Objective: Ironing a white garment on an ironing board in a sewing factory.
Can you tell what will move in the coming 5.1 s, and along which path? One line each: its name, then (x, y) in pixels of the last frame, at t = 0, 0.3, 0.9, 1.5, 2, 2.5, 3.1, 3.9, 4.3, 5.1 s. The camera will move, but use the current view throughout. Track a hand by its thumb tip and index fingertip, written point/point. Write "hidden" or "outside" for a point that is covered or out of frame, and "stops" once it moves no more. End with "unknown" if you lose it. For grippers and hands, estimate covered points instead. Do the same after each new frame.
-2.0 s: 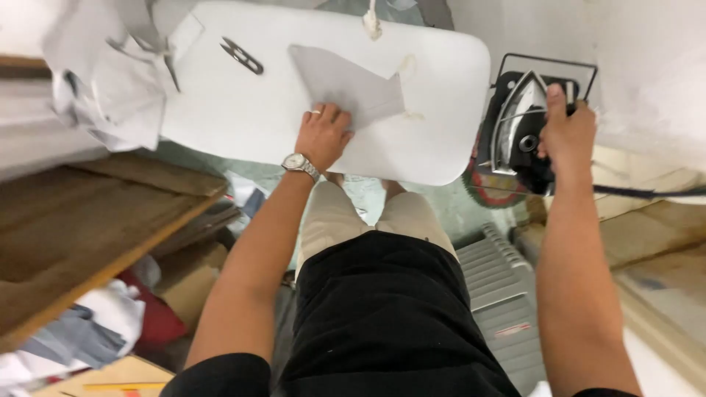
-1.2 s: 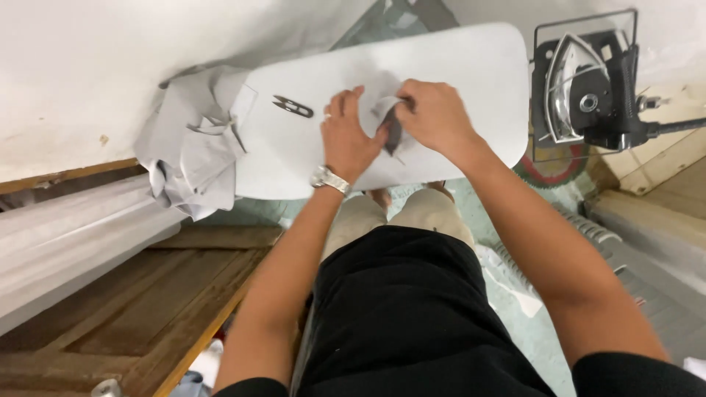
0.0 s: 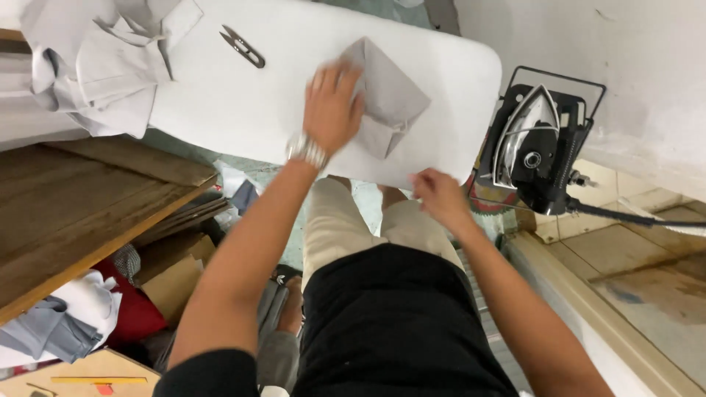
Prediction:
black and chrome steam iron: (532, 149) (532, 149) (532, 149) (532, 149) (532, 149) (532, 149) (534, 153) (433, 165) (413, 152) (392, 129)
light grey sewn fabric piece: (382, 97) (370, 101) (397, 84) (360, 121) (358, 117) (357, 112) (363, 110) (365, 114) stops
left hand: (359, 95)/(360, 69) (375, 173)/(375, 155) (386, 145)/(394, 125) (372, 180)/(373, 163) (379, 156)/(381, 144) (382, 158)/(382, 140) (377, 158)/(384, 141) (369, 165)/(379, 147) (345, 167)/(354, 149) unknown
right hand: (413, 176)/(413, 187) (393, 107)/(420, 92) (435, 73)/(449, 71) (404, 95)/(410, 87) (385, 159)/(392, 117) (388, 155)/(397, 105) (562, 110)/(564, 120) (397, 176)/(429, 178) (376, 162)/(412, 160) (361, 137)/(396, 136)

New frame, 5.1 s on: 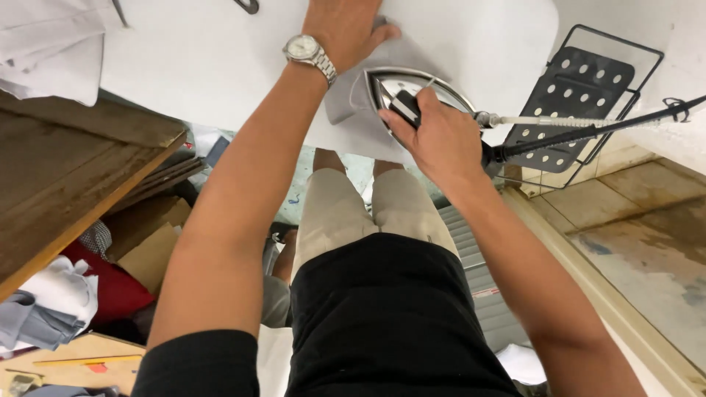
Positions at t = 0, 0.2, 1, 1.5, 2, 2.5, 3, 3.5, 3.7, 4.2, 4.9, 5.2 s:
black and chrome steam iron: (420, 104) (407, 87) (392, 102) (440, 117) (498, 157) (418, 114) (414, 117) (489, 162) (573, 160) (564, 129) stops
light grey sewn fabric piece: (375, 86) (375, 86) (375, 86) (375, 86) (375, 86) (375, 86) (375, 86) (375, 86) (375, 86) (375, 86) (389, 84) (362, 93)
right hand: (383, 114)/(423, 111) (364, 89)/(407, 87) (344, 99)/(382, 85) (396, 119)/(426, 107) (458, 153)/(489, 146) (377, 116)/(411, 106) (370, 116)/(401, 106) (465, 155)/(482, 146) (589, 124)/(602, 126) (617, 76)/(624, 82) (435, 106)/(444, 85) (311, 58)/(308, 35)

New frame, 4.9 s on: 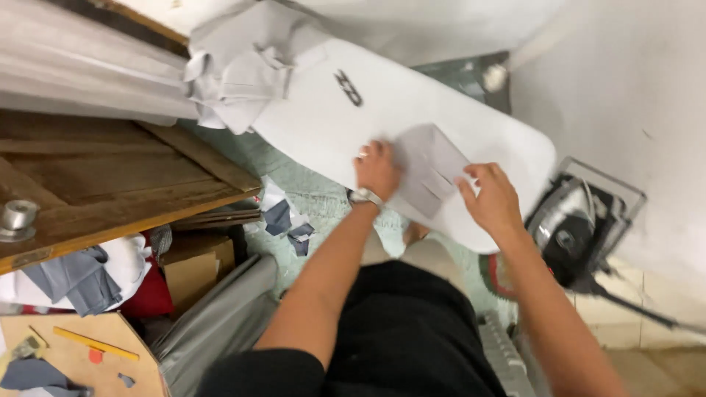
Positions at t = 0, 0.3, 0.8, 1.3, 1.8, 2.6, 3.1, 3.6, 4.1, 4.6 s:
black and chrome steam iron: (570, 232) (570, 232) (570, 232) (570, 232) (570, 232) (555, 247) (467, 208) (468, 167) (437, 153) (413, 131)
light grey sewn fabric piece: (428, 169) (409, 167) (239, 168) (191, 48) (319, 76) (319, 76) (319, 76) (319, 76) (319, 76) hidden
light grey sewn fabric piece: hidden hidden (277, 79) (283, 86) (417, 157) (418, 152) (411, 149) stops
left hand: (404, 168)/(387, 148) (389, 175)/(381, 170) (238, 186)/(225, 183) (179, 62)/(173, 55) (345, 147)/(345, 118) (451, 203)/(453, 182) (413, 198)/(423, 186) (410, 210)/(416, 179) (396, 152)/(385, 122) (391, 188)/(375, 163)
right hand: (458, 182)/(467, 171) (380, 129)/(382, 117) (300, 86)/(308, 75) (286, 95)/(296, 101) (482, 161)/(500, 157) (578, 235)/(574, 257) (463, 193)/(483, 211) (462, 140)/(476, 162) (407, 150)/(441, 152) (390, 119)/(422, 123)

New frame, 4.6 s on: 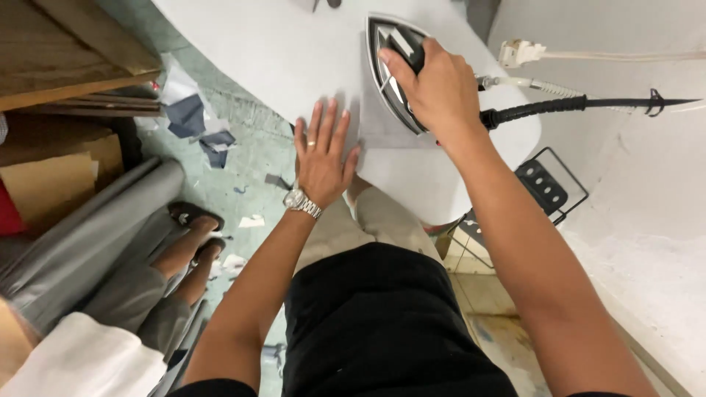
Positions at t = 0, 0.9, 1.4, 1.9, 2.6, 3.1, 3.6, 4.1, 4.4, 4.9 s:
black and chrome steam iron: (406, 75) (433, 157) (411, 130) (401, 109) (419, 121) (466, 154) (405, 95) (466, 116) (465, 113) (484, 187)
light grey sewn fabric piece: (388, 94) (388, 94) (388, 94) (388, 94) (388, 94) (388, 94) (388, 94) (388, 94) (388, 94) (420, 93)
left hand: (358, 142)/(346, 106) (356, 153)/(362, 117) (340, 151)/(340, 115) (317, 143)/(316, 110) (354, 150)/(362, 115) (346, 148)/(346, 111) (298, 198)/(277, 172) (329, 189)/(296, 164) (306, 211)/(278, 191) (395, 97)/(381, 87)
right hand: (386, 55)/(423, 69) (418, 147)/(440, 142) (393, 111)/(413, 135) (396, 73)/(407, 91) (410, 90)/(428, 110) (475, 117)/(480, 139) (396, 60)/(422, 73) (470, 72)/(480, 80) (455, 43)/(485, 68) (500, 150)/(499, 152)

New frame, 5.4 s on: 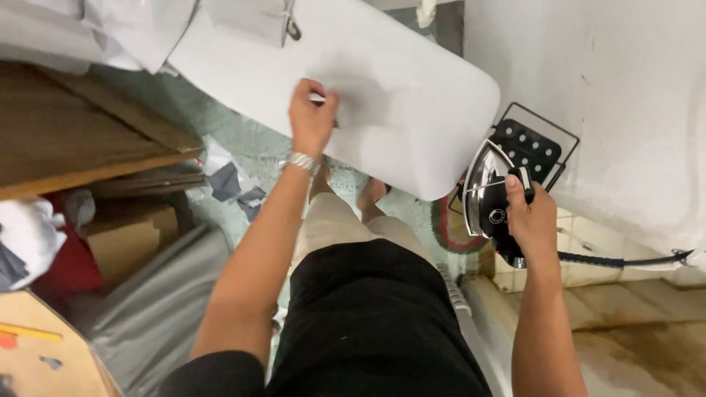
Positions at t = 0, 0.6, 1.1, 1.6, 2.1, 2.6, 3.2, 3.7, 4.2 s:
black and chrome steam iron: (496, 201) (473, 201) (385, 126) (344, 124) (362, 109) (353, 130) (483, 201) (515, 176) (513, 168)
light grey sewn fabric piece: (364, 101) (372, 93) (366, 97) (366, 97) (366, 97) (366, 97) (366, 97) (365, 97) (364, 87)
left hand: (333, 96)/(326, 96) (341, 135)/(342, 106) (336, 166)/(330, 131) (278, 130)/(265, 95) (288, 130)/(286, 97) (281, 93)/(275, 60) (363, 150)/(360, 136) (357, 135)/(359, 129) (342, 100)/(346, 94)
right hand: (512, 176)/(509, 204) (474, 179)/(486, 201) (364, 105)/(391, 126) (306, 106)/(336, 133) (334, 85)/(358, 116) (306, 121)/(338, 141) (484, 163)/(494, 191) (551, 142)/(567, 156) (352, 127)/(377, 104)

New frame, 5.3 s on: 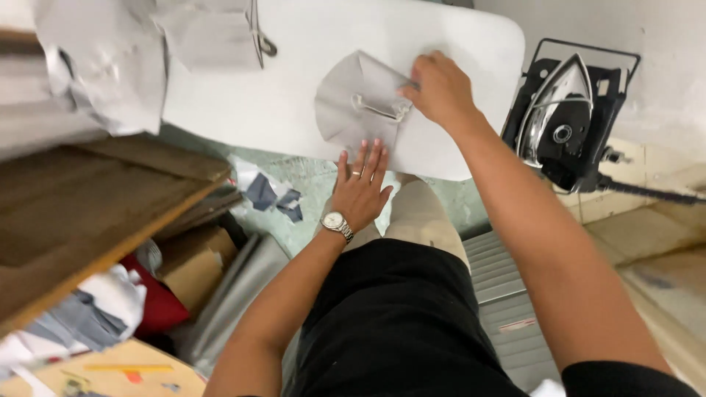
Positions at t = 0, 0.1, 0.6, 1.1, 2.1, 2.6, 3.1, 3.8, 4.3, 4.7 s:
black and chrome steam iron: (564, 124) (564, 124) (564, 124) (564, 124) (450, 134) (420, 122) (394, 109) (393, 117) (432, 121) (442, 123)
light grey sewn fabric piece: (362, 105) (361, 102) (364, 94) (368, 92) (371, 95) stops
left hand: (392, 187)/(386, 151) (397, 190)/(388, 155) (386, 130)/(388, 111) (385, 129)/(391, 112) (375, 135)/(388, 117) (329, 108)/(340, 76) (352, 29)/(343, 29) (309, 168)/(292, 148) (343, 138)/(333, 111) (352, 129)/(351, 95)
right hand: (402, 86)/(419, 78) (404, 81)/(414, 73) (405, 131)/(418, 72) (609, 73)/(628, 73) (410, 141)/(446, 142) (379, 133)/(417, 126) (348, 114)/(384, 103) (347, 124)/(384, 122) (386, 122)/(420, 122) (404, 128)/(436, 125)

